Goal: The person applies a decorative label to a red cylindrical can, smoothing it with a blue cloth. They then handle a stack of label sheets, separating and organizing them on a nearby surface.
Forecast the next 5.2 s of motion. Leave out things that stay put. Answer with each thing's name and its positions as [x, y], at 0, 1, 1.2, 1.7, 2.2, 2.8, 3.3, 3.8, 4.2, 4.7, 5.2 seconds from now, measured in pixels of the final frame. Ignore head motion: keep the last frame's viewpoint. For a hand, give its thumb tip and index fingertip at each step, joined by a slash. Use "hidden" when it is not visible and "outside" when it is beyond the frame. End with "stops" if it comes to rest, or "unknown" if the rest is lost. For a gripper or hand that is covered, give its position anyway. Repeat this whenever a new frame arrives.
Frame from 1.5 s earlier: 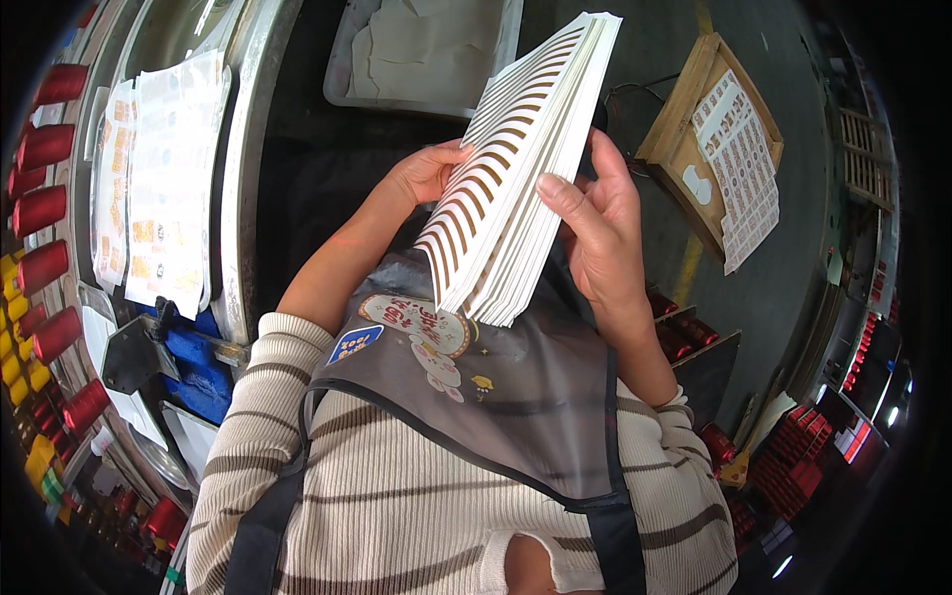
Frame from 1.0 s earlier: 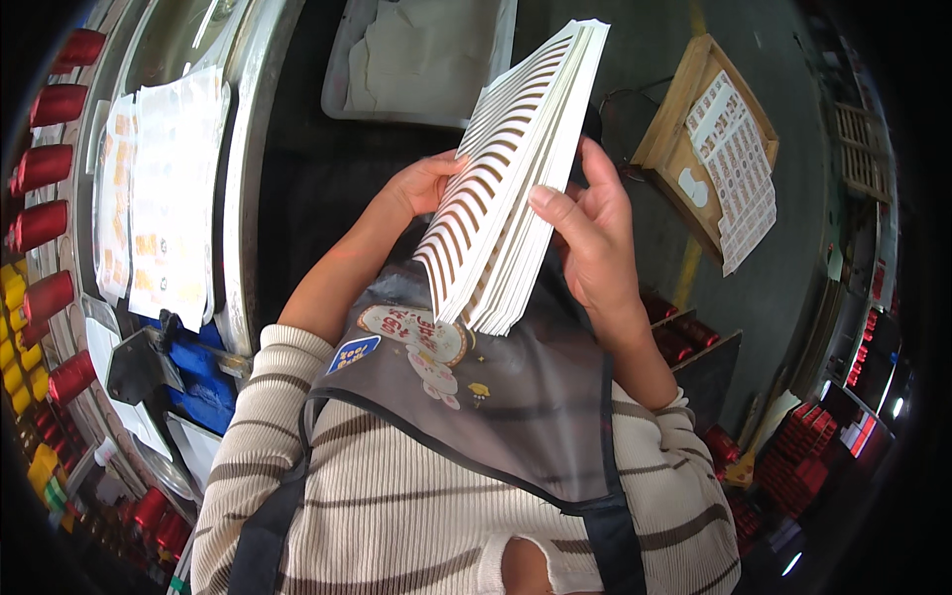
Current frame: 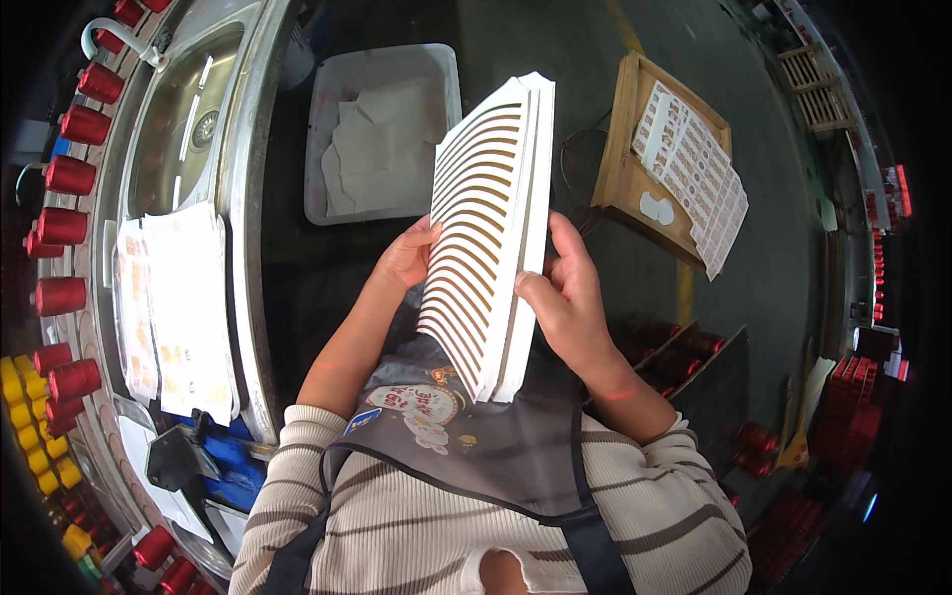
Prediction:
stack of gold-striped label sheets: [485, 238] [495, 215] [495, 198] [496, 209] [526, 214] [528, 211] [535, 190] [520, 159] [541, 169] [657, 164] [825, 253]
batch of gold-striped label sheets: hidden hidden hidden hidden hidden hidden hidden [340, 219] [341, 225] [451, 196] [620, 154]
left hand: [440, 228]/[456, 212] [424, 204]/[438, 185] [417, 189]/[428, 170] [445, 212]/[459, 186] [459, 217]/[471, 188] [449, 207]/[463, 175] [427, 199]/[448, 164] [418, 192]/[431, 167] [415, 193]/[424, 170] [432, 192]/[444, 169] [568, 134]/[568, 123]
right hand: [519, 278]/[518, 215] [564, 253]/[570, 182] [581, 241]/[592, 172] [576, 267]/[542, 235] [616, 257]/[582, 217] [626, 271]/[602, 224] [620, 262]/[594, 197] [654, 241]/[632, 167] [677, 251]/[662, 174] [756, 251]/[763, 178] [843, 309]/[865, 274]

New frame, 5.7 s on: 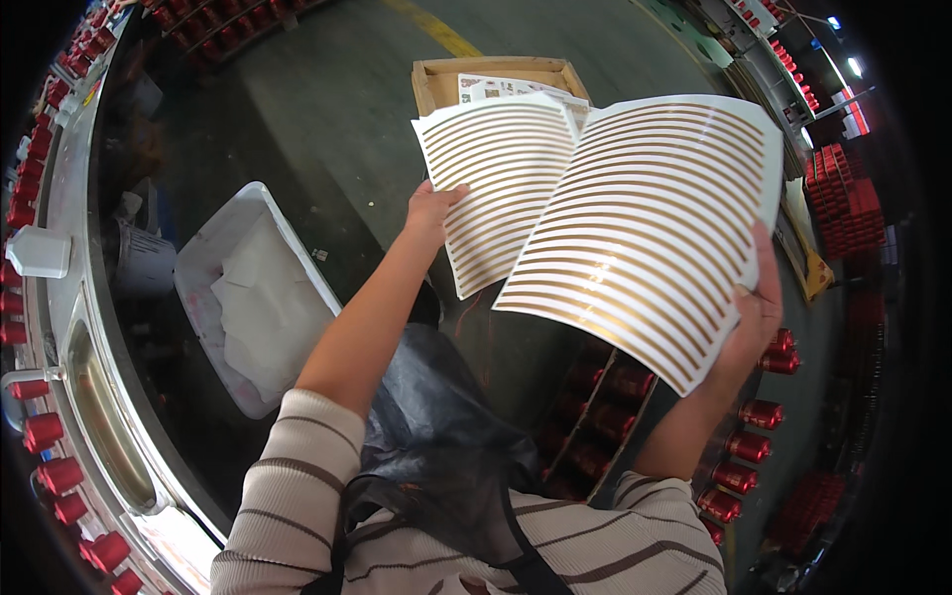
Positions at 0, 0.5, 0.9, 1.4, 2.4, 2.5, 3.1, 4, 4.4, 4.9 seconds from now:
stack of gold-striped label sheets: [654, 231] [493, 285] [372, 398] [364, 420] [368, 423] [368, 423] [364, 430] [340, 471] [368, 428] [367, 429]
batch of gold-striped label sheets: [495, 181] [467, 250] stops
left hand: [459, 184]/[451, 177] [411, 260]/[425, 265] [326, 370]/[340, 365] [327, 377]/[345, 366] [339, 381]/[357, 369] [339, 381]/[357, 369] [339, 394]/[357, 373] unknown
right hand: [739, 292]/[753, 219] [556, 330]/[587, 235] [397, 468]/[374, 410] [377, 507]/[354, 447] [370, 511]/[348, 446] [370, 511]/[347, 447] [367, 515]/[344, 452] [370, 511]/[347, 450] [366, 515]/[345, 449] [366, 518]/[344, 451]

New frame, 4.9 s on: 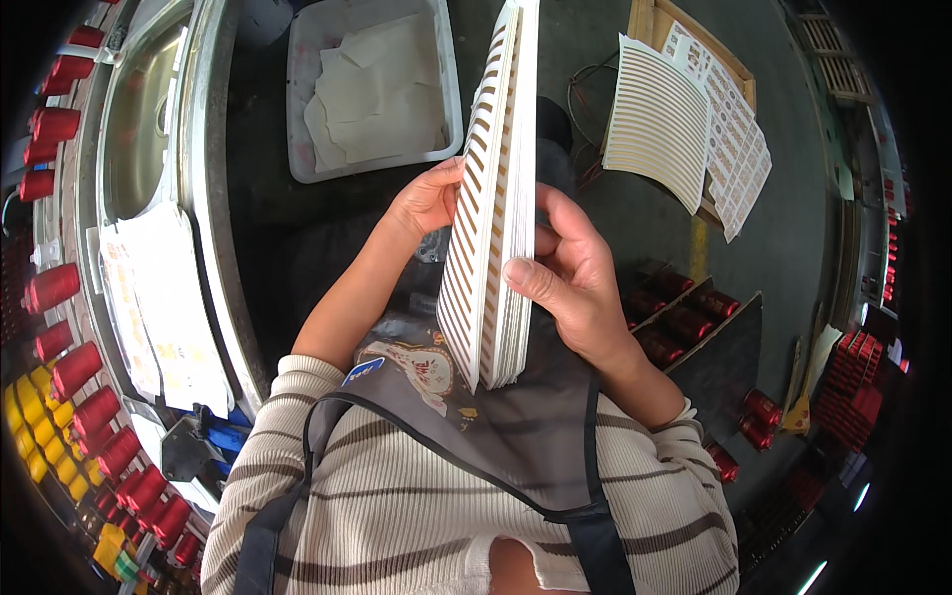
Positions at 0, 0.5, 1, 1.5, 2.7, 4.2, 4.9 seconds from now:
right hand: [509, 265]/[507, 185] [505, 264]/[504, 186] [504, 268]/[501, 185] [501, 270]/[500, 184] [492, 268]/[496, 184] [485, 271]/[489, 185] [481, 279]/[511, 159]

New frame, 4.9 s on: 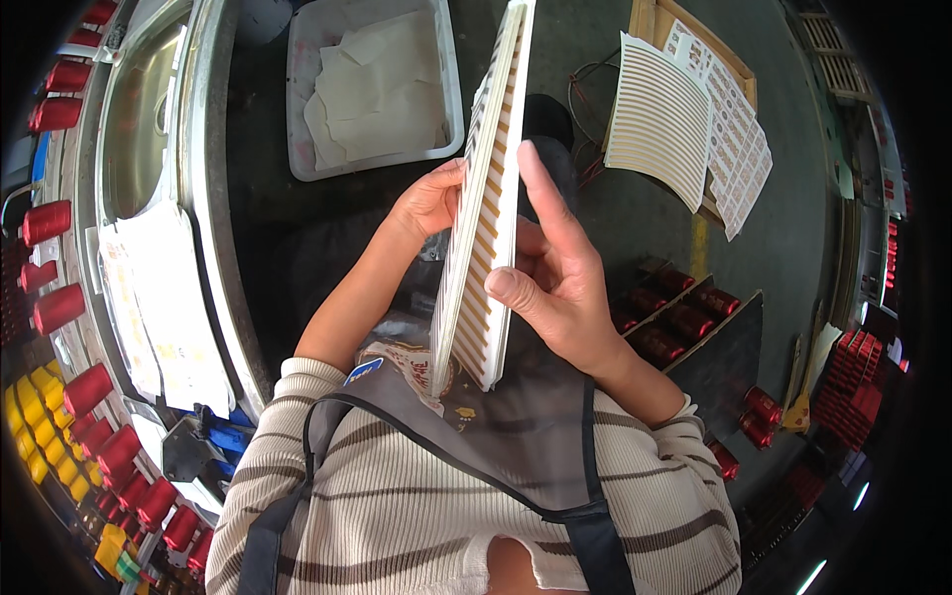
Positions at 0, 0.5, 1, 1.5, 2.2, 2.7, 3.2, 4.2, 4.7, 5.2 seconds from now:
stack of gold-striped label sheets: [485, 205] [482, 203] [481, 201] [481, 202] [477, 215] [470, 211] [472, 201] [480, 192] [462, 171] [475, 166]
left hand: [469, 165]/[492, 158] [469, 166]/[490, 157] [470, 168]/[491, 159] [473, 166]/[491, 159] [476, 163]/[496, 156] [483, 162]/[506, 156] [476, 168]/[501, 164] [462, 157]/[487, 149] [451, 150]/[478, 138] [438, 134]/[465, 117]
right hand: [487, 278]/[517, 158] [477, 290]/[513, 159] [476, 292]/[511, 160] [477, 281]/[511, 159] [476, 263]/[503, 145] [474, 264]/[500, 147] [468, 283]/[496, 161] [481, 274]/[519, 147] [484, 261]/[518, 141] [522, 258]/[545, 146]

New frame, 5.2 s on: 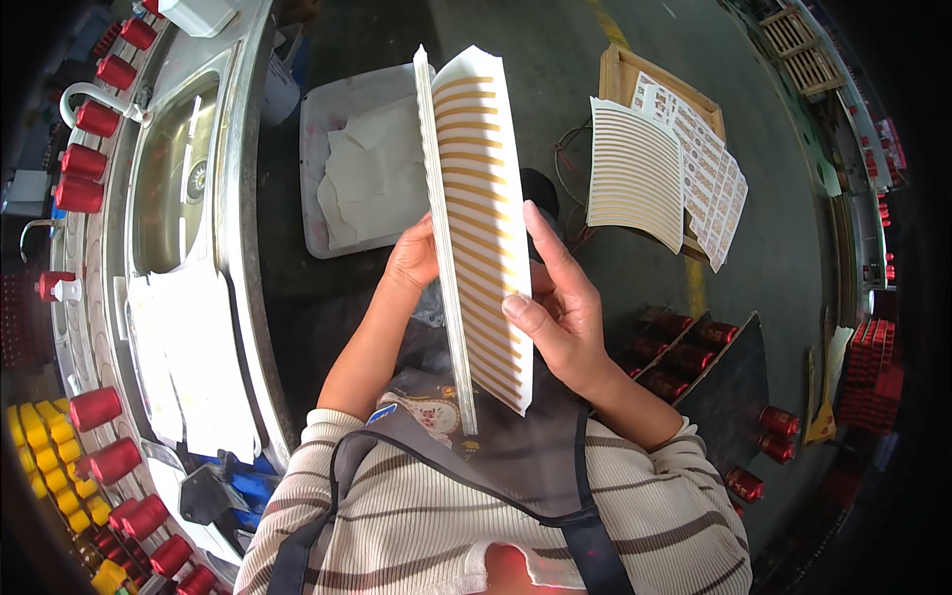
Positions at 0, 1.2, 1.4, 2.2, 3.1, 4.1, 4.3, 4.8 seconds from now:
stack of gold-striped label sheets: [470, 238] [444, 220] [465, 214] [477, 231] [477, 237] [467, 241] [463, 240] [451, 227]
left hand: [439, 213]/[460, 195] [420, 205]/[438, 187] [420, 198]/[436, 181] [431, 200]/[442, 195] [437, 207]/[456, 197] [434, 210]/[455, 191] [436, 211]/[459, 193] [425, 221]/[458, 206]
right hand: [509, 305]/[519, 216] [584, 251]/[598, 180] [587, 254]/[593, 188] [495, 294]/[493, 261] [490, 298]/[480, 267] [479, 314]/[471, 259] [477, 319]/[470, 256] [560, 258]/[547, 212]

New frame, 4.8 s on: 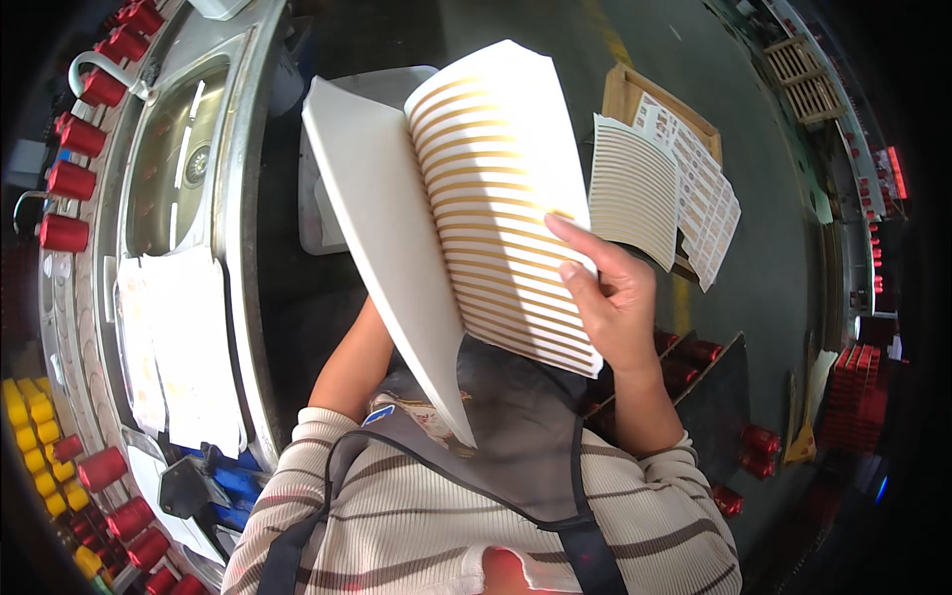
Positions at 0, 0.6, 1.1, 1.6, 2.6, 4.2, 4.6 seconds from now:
stack of gold-striped label sheets: [454, 231] [445, 221] [438, 214] [390, 246] [381, 228] [674, 178] [644, 183]
thin batch of gold-striped label sheets: hidden hidden hidden [523, 157] [649, 169] [796, 235] [763, 203]
left hand: [425, 224]/[458, 211] [421, 220]/[448, 208] [421, 219]/[446, 211] [432, 209]/[451, 203] [413, 197]/[439, 203] [641, 143]/[630, 142] [617, 149]/[594, 134]
right hand: [562, 267]/[553, 221] [612, 232]/[607, 186] [627, 224]/[618, 181] [652, 165]/[612, 128] [703, 207]/[711, 175] [803, 295]/[810, 292] [789, 273]/[796, 265]

